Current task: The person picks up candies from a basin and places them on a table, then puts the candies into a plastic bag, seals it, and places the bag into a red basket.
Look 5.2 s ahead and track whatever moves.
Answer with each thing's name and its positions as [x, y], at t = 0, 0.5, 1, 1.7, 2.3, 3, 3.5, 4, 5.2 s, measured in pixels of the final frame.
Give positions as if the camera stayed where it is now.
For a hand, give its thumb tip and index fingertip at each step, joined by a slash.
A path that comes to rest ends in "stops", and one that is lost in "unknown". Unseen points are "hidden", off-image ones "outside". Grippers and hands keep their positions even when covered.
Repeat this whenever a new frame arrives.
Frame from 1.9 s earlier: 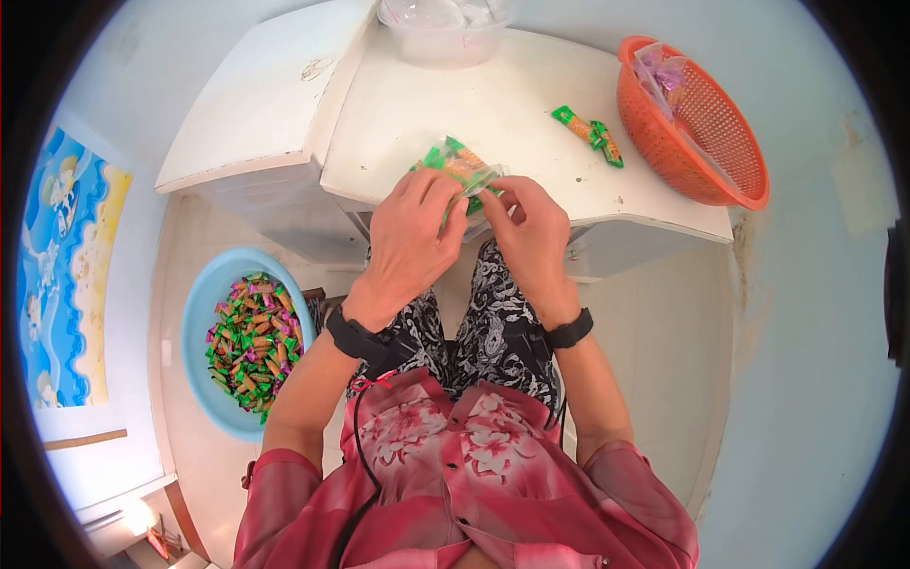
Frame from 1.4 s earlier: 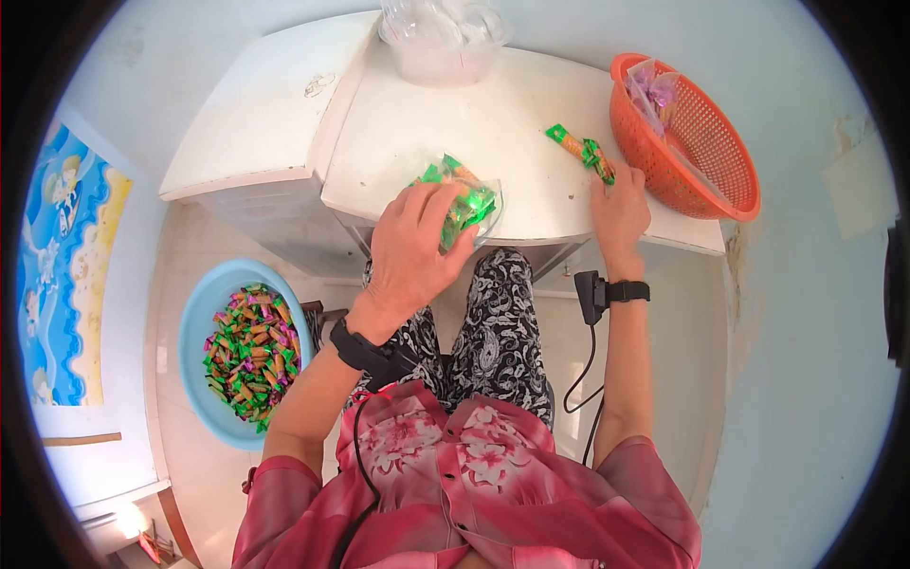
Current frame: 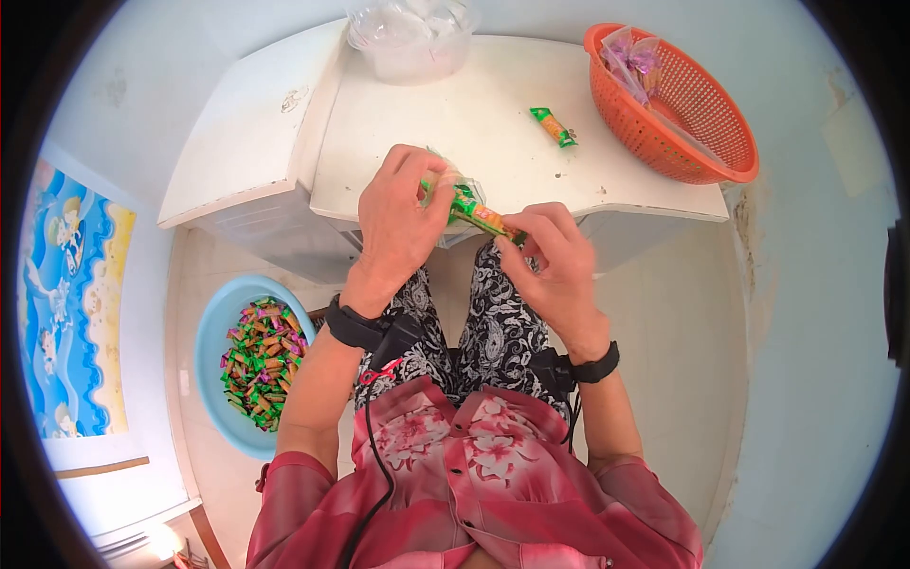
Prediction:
clear plastic bag of green candies: [449, 202] [447, 189] [432, 198] [424, 195] [433, 194] [447, 197] [448, 190] stops
green and orange wrapped candy: [485, 218] [474, 199] hidden hidden hidden hidden hidden hidden hidden
green and orange wrapped candy: [552, 127] [552, 127] [552, 127] [552, 127] [552, 127] [554, 136] [503, 236] [479, 210] hidden
left hand: [448, 182]/[441, 172] [458, 196]/[456, 175] [383, 212]/[375, 150] [388, 207]/[378, 161] [413, 192]/[418, 147] [458, 230]/[457, 174] [455, 213]/[450, 174] [454, 212]/[450, 175] [447, 192]/[459, 175]
right hand: [502, 243]/[508, 221] [465, 206]/[474, 185] [479, 205]/[488, 180] [450, 214]/[451, 187] [537, 168]/[534, 151] [555, 156]/[565, 134] [508, 254]/[514, 234] [481, 226]/[489, 211] [466, 216]/[482, 175]

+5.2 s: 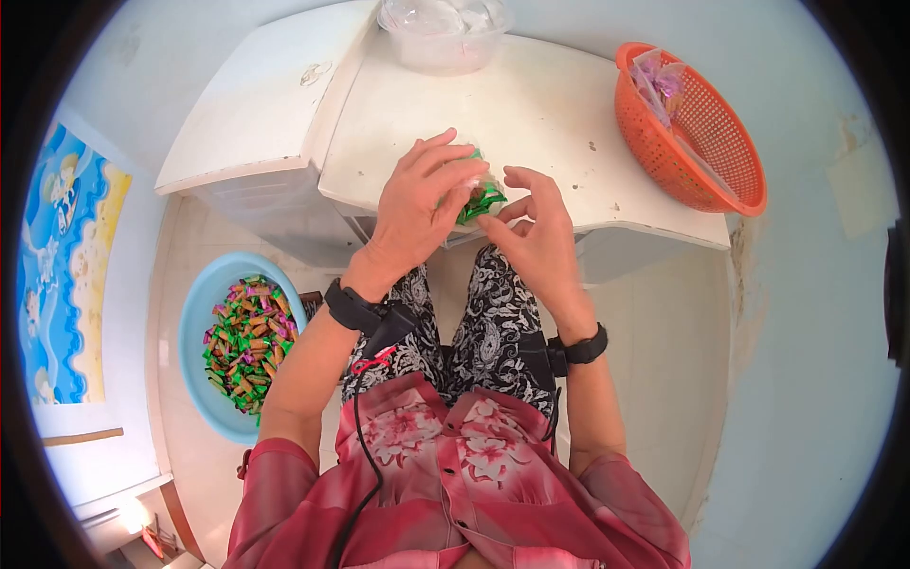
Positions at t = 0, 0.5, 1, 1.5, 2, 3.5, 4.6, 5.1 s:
clear plastic bag of green candies: [475, 189] [472, 188] [466, 179] [467, 175] [458, 171] [479, 167] [487, 194] [492, 201]
left hand: [469, 188]/[484, 172] [475, 218]/[486, 161] [435, 209]/[434, 145] [446, 208]/[455, 173] [436, 207]/[446, 171] [425, 136]/[425, 135] [460, 216]/[469, 168] [453, 219]/[462, 178]
right hand: [485, 215]/[505, 176] [500, 205]/[512, 174] [510, 216]/[517, 205] [510, 178]/[503, 153] [468, 196]/[463, 155] [529, 154]/[537, 119] [502, 216]/[497, 176] [502, 224]/[496, 176]

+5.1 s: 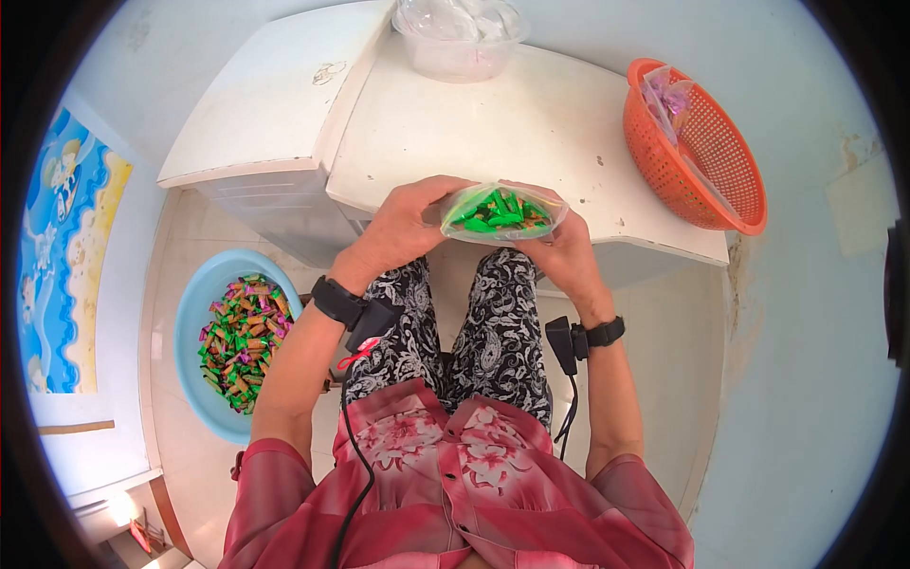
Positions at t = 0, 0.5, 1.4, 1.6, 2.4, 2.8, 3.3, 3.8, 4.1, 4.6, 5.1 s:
clear plastic bag of green candies: [502, 213] [506, 216] [493, 221] [492, 224] [478, 202] [469, 203] [466, 202] [478, 205] [480, 204] [479, 202] [490, 201]
left hand: [463, 229]/[473, 188] [460, 234]/[475, 192] [467, 239]/[478, 193] [469, 239]/[481, 190] [417, 206]/[440, 162] [436, 214]/[446, 189] [439, 210]/[443, 189] [458, 212]/[449, 186] [457, 209]/[446, 180] [457, 210]/[459, 177] [475, 235]/[483, 195]
right hand: [511, 236]/[507, 189] [513, 232]/[508, 190] [505, 235]/[504, 189] [504, 237]/[503, 189] [539, 217]/[517, 173] [497, 215]/[486, 184] [486, 206]/[491, 196] [472, 161]/[484, 159] [483, 163]/[482, 167] [518, 160]/[512, 147] [540, 256]/[540, 243]

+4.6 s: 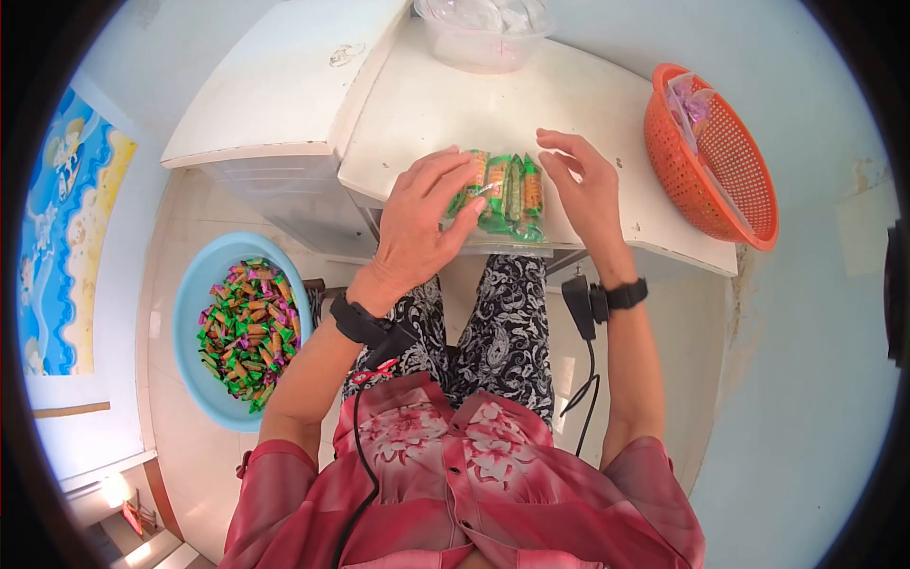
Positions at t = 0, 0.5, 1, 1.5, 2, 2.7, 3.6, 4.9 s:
clear plastic bag of green candies: [500, 198] [512, 197] [515, 195] [525, 194] [526, 195] [523, 203] [515, 192] [514, 195]
left hand: [478, 204]/[482, 171] [495, 231]/[506, 191] [501, 228]/[503, 218] [520, 227]/[517, 220] [522, 233]/[521, 223] [458, 174]/[465, 131] [461, 139]/[460, 114] [480, 227]/[486, 197]
right hand: [542, 157]/[536, 144] [560, 257]/[561, 243] [527, 260]/[530, 228] [543, 229]/[554, 214] [557, 233]/[556, 219] [567, 251]/[595, 224] [597, 170]/[584, 145] [524, 238]/[533, 210]

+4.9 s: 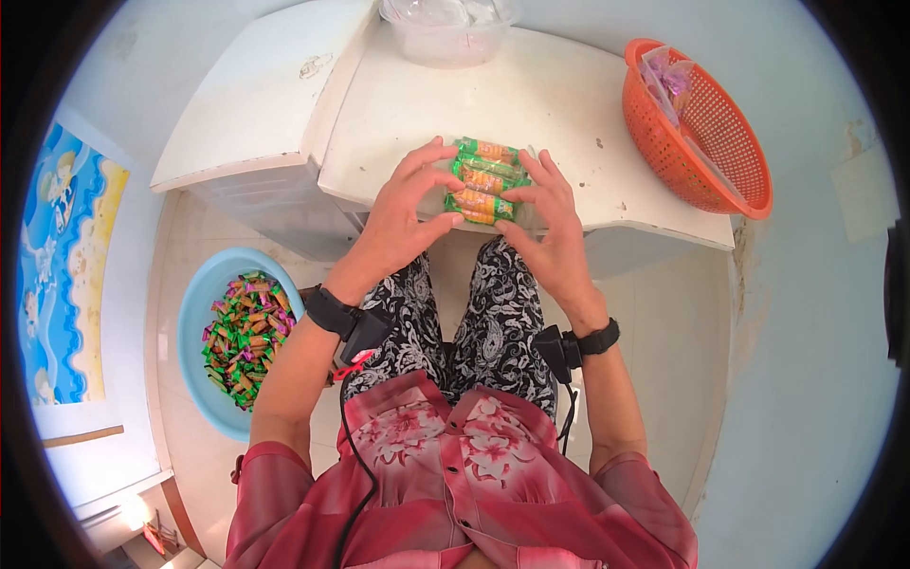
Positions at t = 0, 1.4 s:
left hand: [456, 221]/[459, 190] [456, 218]/[479, 171]
right hand: [503, 228]/[508, 199] [510, 208]/[509, 177]

